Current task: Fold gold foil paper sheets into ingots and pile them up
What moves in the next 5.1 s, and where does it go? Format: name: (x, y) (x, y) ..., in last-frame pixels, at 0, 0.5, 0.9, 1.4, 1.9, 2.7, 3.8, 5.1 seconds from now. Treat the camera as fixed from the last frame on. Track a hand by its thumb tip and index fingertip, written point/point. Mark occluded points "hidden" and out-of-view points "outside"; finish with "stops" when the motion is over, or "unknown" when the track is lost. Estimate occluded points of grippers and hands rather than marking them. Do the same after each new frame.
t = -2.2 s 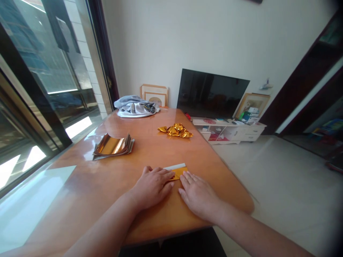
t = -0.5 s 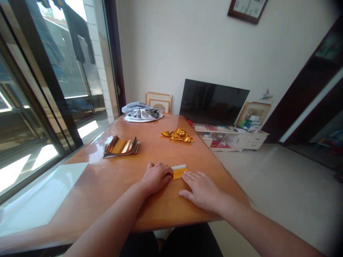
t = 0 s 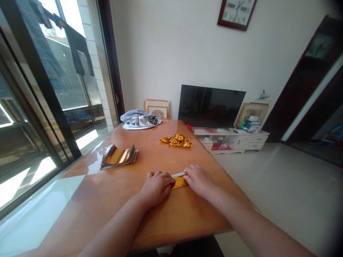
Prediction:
gold foil paper sheet: (178, 181) (178, 181) (178, 182) (178, 182) (178, 182) (177, 182) (199, 235) (195, 253)
left hand: (171, 185)/(176, 187) (170, 186)/(175, 186) (171, 185)/(175, 186) (171, 184)/(174, 186) (170, 184)/(174, 186) (171, 182)/(172, 179) (195, 227)/(192, 235) outside/(171, 252)
right hand: (186, 176)/(186, 176) (185, 175)/(180, 172) (185, 175)/(184, 178) (188, 179)/(186, 182) (187, 176)/(189, 182) (185, 182)/(184, 179) (203, 231)/(204, 230) (210, 236)/(209, 231)

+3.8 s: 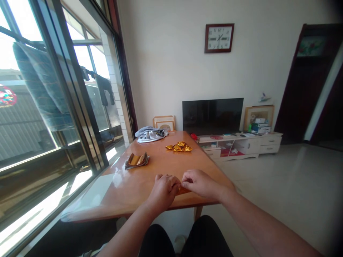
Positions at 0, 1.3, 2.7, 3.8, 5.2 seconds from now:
gold foil paper sheet: (182, 189) (180, 198) (179, 184) (177, 185) (175, 181)
left hand: (179, 185)/(179, 191) (166, 200)/(168, 201) (172, 185)/(172, 184) (172, 189)/(175, 190) (172, 188)/(173, 192)
right hand: (184, 186)/(186, 188) (186, 187)/(189, 190) (183, 176)/(182, 176) (182, 181)/(183, 181) (178, 188)/(177, 189)

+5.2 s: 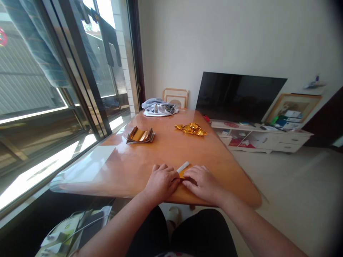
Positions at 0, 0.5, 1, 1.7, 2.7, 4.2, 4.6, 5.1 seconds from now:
left hand: (179, 180)/(179, 183) (169, 179)/(176, 172) (170, 180)/(176, 173) (177, 183)/(183, 180) (175, 184)/(179, 182) (176, 181)/(180, 181) (176, 187)/(187, 175) (177, 179)/(183, 174)
right hand: (187, 181)/(184, 181) (186, 174)/(187, 180) stops

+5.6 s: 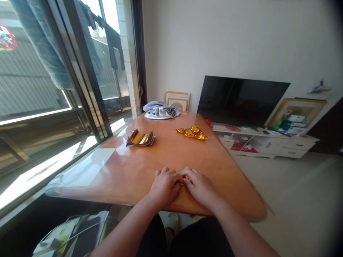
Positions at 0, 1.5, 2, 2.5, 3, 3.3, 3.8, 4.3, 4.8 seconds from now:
gold foil paper sheet: (183, 178) (187, 177) (185, 176) (186, 178) (187, 177) (188, 175) (190, 174) (194, 175) (193, 178)
left hand: (178, 182)/(182, 185) (182, 184)/(186, 187) (183, 187)/(186, 187) (185, 186)/(185, 188) (185, 187)/(185, 189) (185, 186)/(187, 183) (185, 183)/(186, 185) (188, 187)/(193, 184) (191, 189)/(193, 187)
right hand: (187, 179)/(184, 181) (201, 177)/(196, 173) (188, 172)/(183, 169) (191, 173)/(189, 174) (189, 172)/(187, 172) (189, 170)/(186, 169) (195, 173)/(194, 169) (198, 174)/(197, 171) (195, 169)/(192, 170)

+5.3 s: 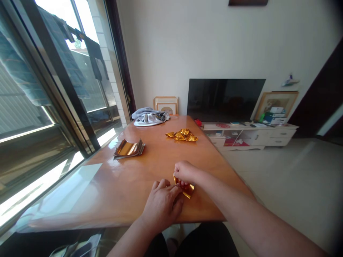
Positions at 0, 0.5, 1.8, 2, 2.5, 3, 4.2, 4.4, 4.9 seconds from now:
left hand: (181, 200)/(185, 196) (182, 202)/(182, 200) (181, 202)/(181, 201) (181, 202)/(180, 201) (179, 202)/(179, 205) (170, 187)/(174, 177) (171, 187)/(175, 179) (171, 187)/(175, 180) (176, 195)/(180, 192)
right hand: (176, 178)/(178, 184) (175, 177)/(176, 178) (175, 180)/(177, 179) (175, 181)/(178, 179) (175, 183)/(177, 177) (175, 182)/(176, 178) (176, 189)/(176, 179) (177, 183)/(179, 177) (182, 174)/(180, 173)

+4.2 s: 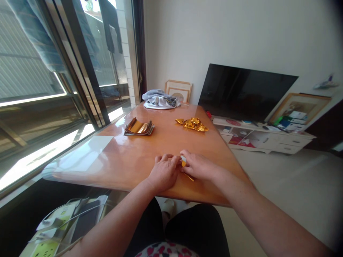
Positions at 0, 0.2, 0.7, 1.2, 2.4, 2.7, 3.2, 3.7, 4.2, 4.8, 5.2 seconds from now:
gold foil paper sheet: (185, 168) (186, 169) (188, 168) (191, 168) (192, 168) (192, 168) (190, 165) stops
left hand: (178, 168)/(182, 162) (178, 167)/(183, 162) (182, 175)/(186, 174) (188, 173)/(187, 175) (192, 175)/(188, 174) (189, 171)/(187, 172) (191, 176)/(189, 172) (192, 173)/(190, 174) (192, 168)/(189, 170) (190, 165)/(186, 171) (188, 165)/(184, 171)
right hand: (182, 170)/(183, 162) (183, 165)/(186, 160) (190, 158)/(187, 157) (201, 178)/(199, 175) (199, 170)/(197, 174) (201, 180)/(198, 175) (197, 175)/(194, 173) (203, 175)/(203, 175) (205, 174)/(202, 174) (204, 170)/(203, 174) (201, 168)/(202, 173)

